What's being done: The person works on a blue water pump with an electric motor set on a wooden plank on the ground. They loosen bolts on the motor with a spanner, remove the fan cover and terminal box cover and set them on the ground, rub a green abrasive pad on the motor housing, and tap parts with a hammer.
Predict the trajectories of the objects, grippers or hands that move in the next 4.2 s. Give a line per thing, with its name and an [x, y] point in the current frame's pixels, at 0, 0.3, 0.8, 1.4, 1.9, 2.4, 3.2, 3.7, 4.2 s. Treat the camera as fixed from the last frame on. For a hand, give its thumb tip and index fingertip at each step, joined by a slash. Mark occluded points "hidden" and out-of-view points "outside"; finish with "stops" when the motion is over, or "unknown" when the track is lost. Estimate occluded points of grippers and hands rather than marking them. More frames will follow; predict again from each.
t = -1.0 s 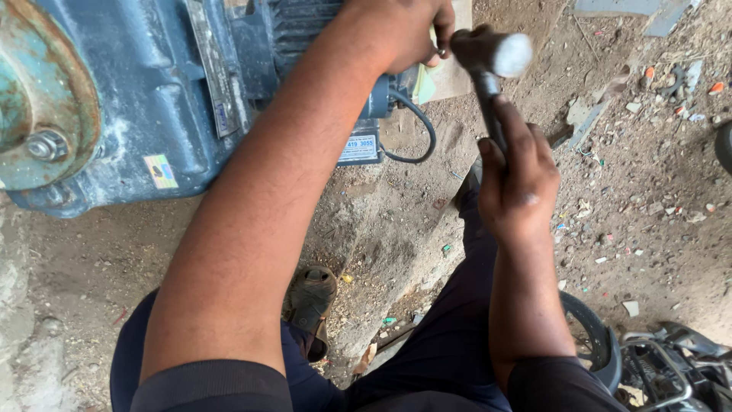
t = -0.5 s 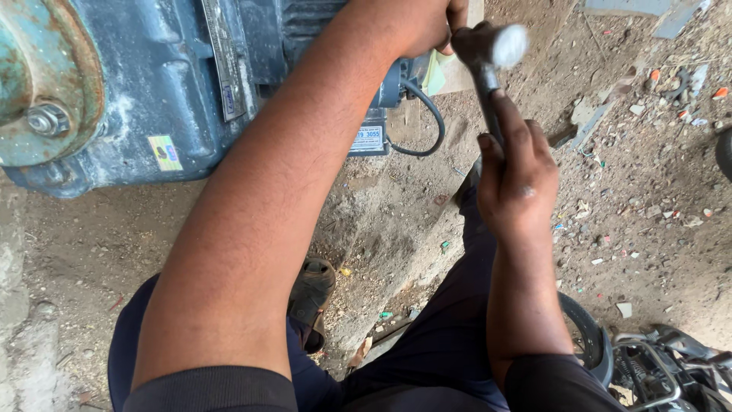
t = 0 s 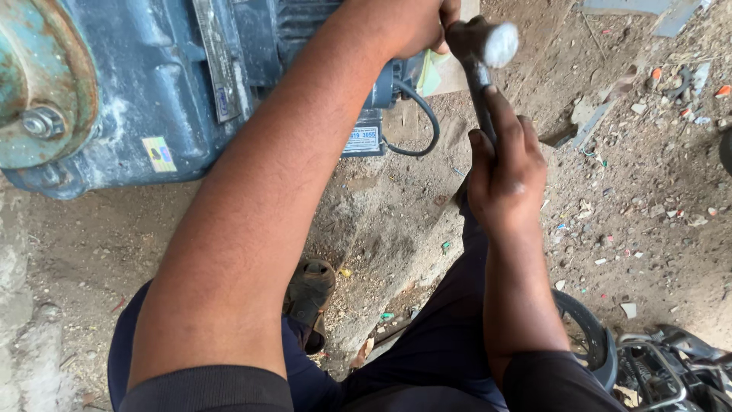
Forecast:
ball-peen hammer: [480, 87] [488, 88] [494, 94] [491, 85] [488, 81] [484, 73] [488, 76] [497, 77] [490, 101]
pale green plastic motor fan: [430, 72] [430, 72] [430, 72] [430, 72] [430, 72] [430, 72] [437, 48] [444, 49] hidden
left hand: [447, 48]/[450, 35] [440, 44]/[451, 36] [439, 49]/[444, 35] [438, 41]/[444, 27] [439, 42]/[448, 30] [443, 37]/[451, 30] outside/[409, 4] outside/[454, 4] unknown
right hand: [487, 134]/[505, 96] [489, 138]/[508, 102] [494, 142]/[514, 107] [488, 131]/[502, 97] [492, 132]/[505, 95] [492, 128]/[505, 87] [494, 130]/[507, 87] [495, 127]/[505, 89] [524, 129]/[521, 90]

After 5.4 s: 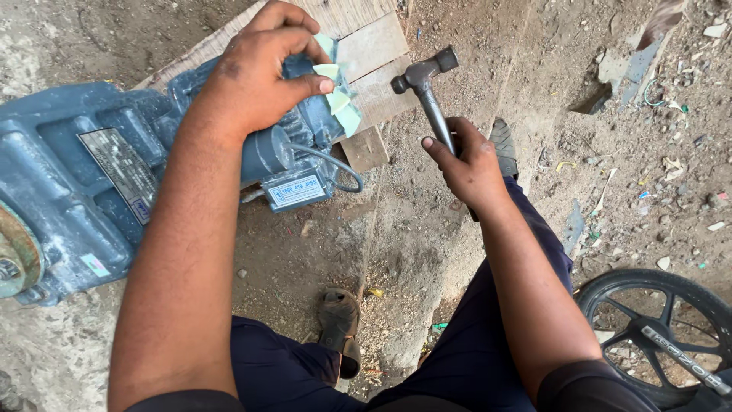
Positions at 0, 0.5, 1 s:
left hand: [329, 89]/[319, 59] [316, 84]/[314, 84] [305, 89]/[299, 74]

